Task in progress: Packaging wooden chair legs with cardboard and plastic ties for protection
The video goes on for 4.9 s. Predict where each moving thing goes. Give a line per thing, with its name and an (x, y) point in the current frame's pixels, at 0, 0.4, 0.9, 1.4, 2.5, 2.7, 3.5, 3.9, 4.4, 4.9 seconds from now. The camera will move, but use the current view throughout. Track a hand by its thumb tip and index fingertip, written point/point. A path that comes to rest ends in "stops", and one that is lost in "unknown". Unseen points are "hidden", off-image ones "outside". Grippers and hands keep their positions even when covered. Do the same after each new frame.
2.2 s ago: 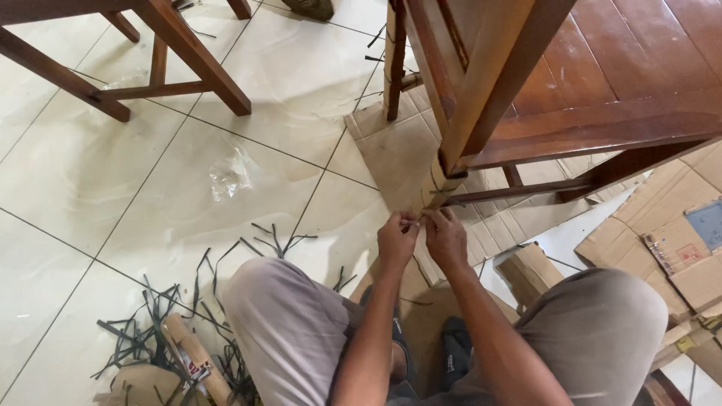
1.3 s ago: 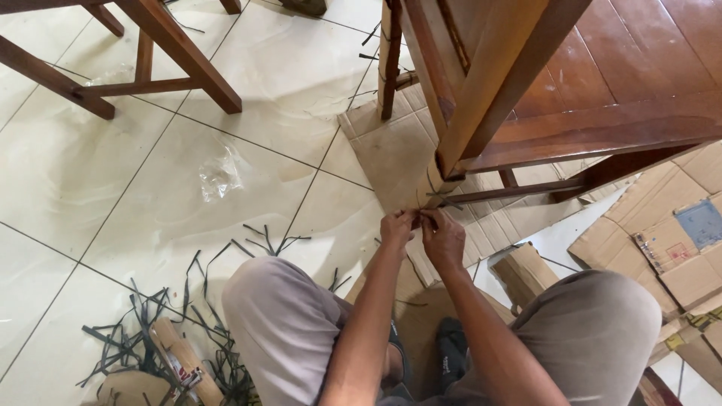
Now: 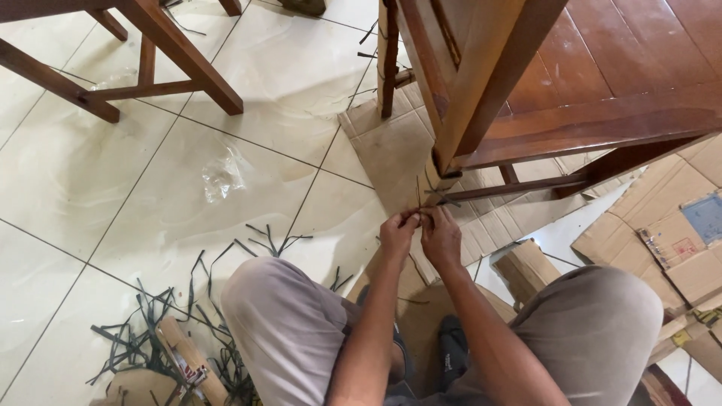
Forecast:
left hand: (418, 215)/(417, 218) (419, 214)/(415, 215) (407, 203)/(404, 203) (410, 203)/(408, 200) (402, 197)/(404, 196) (403, 203)/(400, 190) (414, 221)/(413, 186) (415, 224)/(413, 188) (411, 222)/(411, 191) (394, 235)/(391, 215)
right hand: (424, 217)/(422, 215) (424, 218)/(425, 218) (428, 218)/(429, 219) (425, 222)/(427, 225) (415, 237)/(416, 239) (414, 241)/(413, 233) (411, 223)/(414, 210) (421, 223)/(429, 209) (418, 229)/(426, 215) (429, 223)/(439, 215)

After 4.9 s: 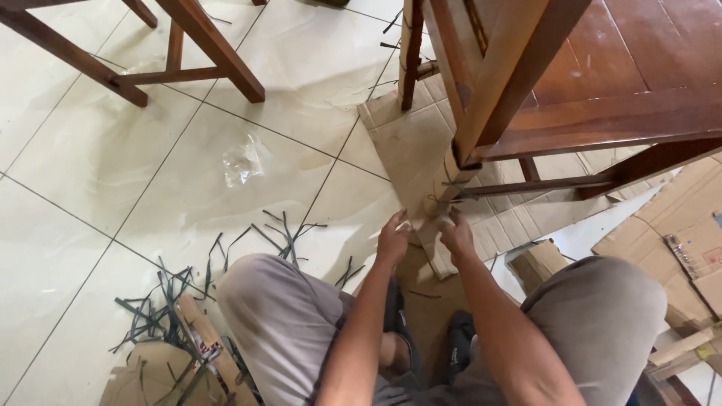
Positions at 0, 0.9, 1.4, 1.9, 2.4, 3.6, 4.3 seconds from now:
dark plastic tie: hidden (349, 268) (346, 260) (364, 254) (403, 244) (446, 211) (442, 207)
left hand: (409, 229)/(406, 209) (343, 274)/(344, 267) (346, 259)/(346, 259) (355, 241)/(355, 241) (365, 240)/(365, 241) (441, 177)/(446, 175) (439, 193)/(440, 182)
right hand: (445, 219)/(455, 211) (385, 255)/(384, 250) (387, 260)/(386, 254) (368, 256)/(367, 262) (406, 249)/(409, 256) (458, 205)/(454, 206) (449, 206)/(452, 200)

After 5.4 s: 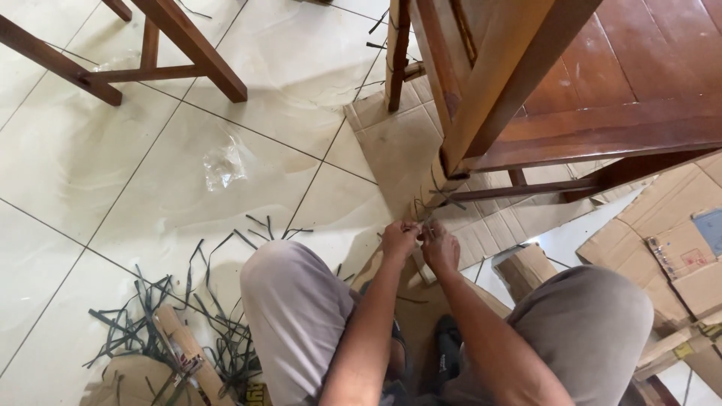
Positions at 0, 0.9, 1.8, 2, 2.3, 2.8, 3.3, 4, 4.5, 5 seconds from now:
dark plastic tie: (420, 230) (412, 215) (415, 211) (412, 208) (413, 202) (419, 222) (421, 226) (423, 226) (416, 225) (414, 221)
left hand: (418, 228)/(416, 227) (399, 214)/(401, 213) (400, 194)/(406, 189) (400, 189)/(406, 189) (390, 193)/(392, 197) (412, 228)/(410, 228) (416, 229)/(415, 226) (422, 228)/(419, 226) (410, 228)/(411, 225) (409, 225)/(406, 224)
right hand: (425, 232)/(427, 235) (426, 230)/(424, 229) (430, 217)/(431, 217) (427, 214)/(433, 214) (428, 214)/(432, 215) (426, 223)/(426, 220) (429, 229)/(428, 228) (421, 238)/(423, 236) (423, 219)/(424, 216) (417, 219)/(421, 218)

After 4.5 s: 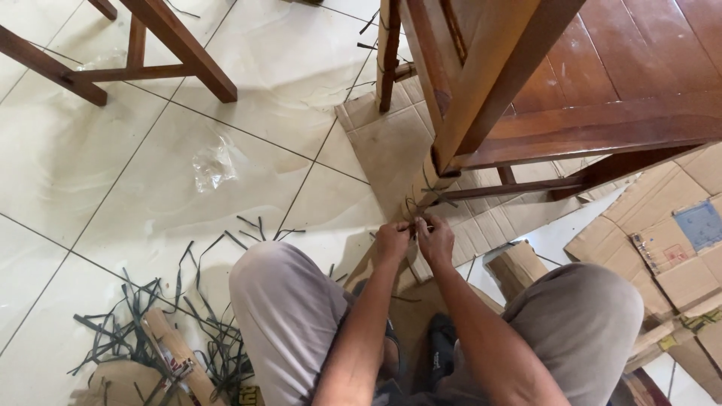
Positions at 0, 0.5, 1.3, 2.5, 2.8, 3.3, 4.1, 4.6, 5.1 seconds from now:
left hand: (406, 229)/(407, 225) (406, 225)/(404, 224) (405, 216)/(401, 222) (408, 221)/(405, 224) (405, 218)/(403, 221) (397, 206)/(398, 207) (396, 203)/(398, 205) (398, 204)/(398, 204) (404, 216)/(404, 219)
right hand: (420, 220)/(421, 217) (414, 220)/(418, 219) (413, 218)/(417, 223) (412, 221)/(416, 228) (411, 223)/(418, 229) (416, 228)/(420, 231) (410, 230)/(415, 228) (412, 232)/(415, 226) (416, 235)/(417, 230)

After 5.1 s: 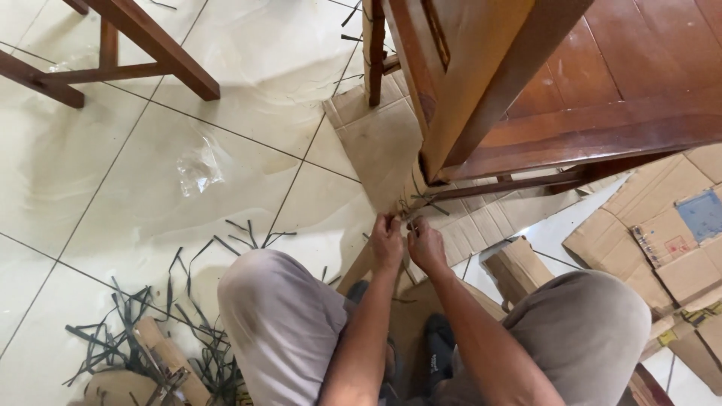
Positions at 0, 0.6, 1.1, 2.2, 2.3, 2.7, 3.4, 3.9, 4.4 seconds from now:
right hand: (410, 234)/(411, 229) (408, 230)/(405, 228) (408, 214)/(411, 220) stops

